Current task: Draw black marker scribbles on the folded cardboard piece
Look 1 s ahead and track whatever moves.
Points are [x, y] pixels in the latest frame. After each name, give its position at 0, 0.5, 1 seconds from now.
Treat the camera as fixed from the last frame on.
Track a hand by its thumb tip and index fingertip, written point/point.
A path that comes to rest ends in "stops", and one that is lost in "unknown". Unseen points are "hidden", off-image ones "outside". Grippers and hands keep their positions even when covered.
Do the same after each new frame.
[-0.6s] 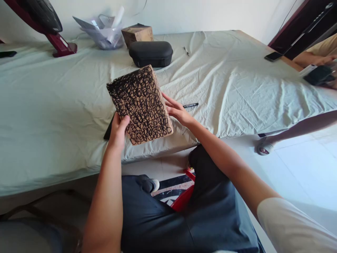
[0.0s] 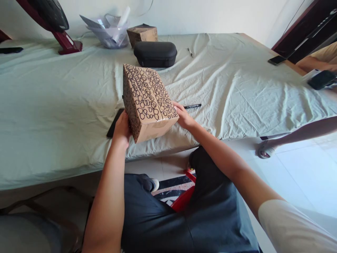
scribbled cardboard box: [148, 103] [140, 104] [147, 104]
right hand: [171, 106]/[160, 103] [164, 115]/[156, 103] [167, 112]/[160, 106]

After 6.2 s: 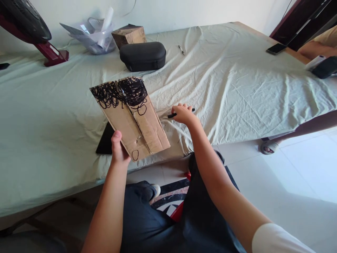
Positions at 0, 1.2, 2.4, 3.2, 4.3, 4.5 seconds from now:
scribbled cardboard box: [132, 117] [135, 117] [140, 123] [137, 118] [131, 116] [129, 115]
black marker pen: [182, 113] [174, 101] [143, 102] [151, 63] [178, 110] [177, 110]
left hand: [116, 129]/[128, 118] [118, 128]/[131, 117] [130, 132]/[133, 118] [124, 128]/[132, 121] [114, 125]/[125, 117] [115, 124]/[125, 117]
right hand: [176, 116]/[171, 115] [173, 107]/[166, 90] [129, 102]/[125, 98] [156, 75]/[149, 64] [185, 111]/[178, 109] [182, 112]/[175, 110]

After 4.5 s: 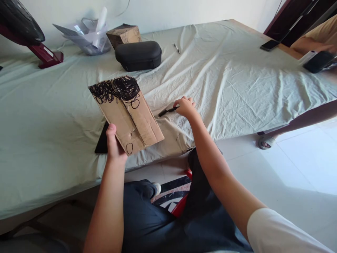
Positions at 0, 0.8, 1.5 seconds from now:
right hand: [179, 110]/[173, 108] [164, 112]/[160, 110] [168, 111]/[164, 107]

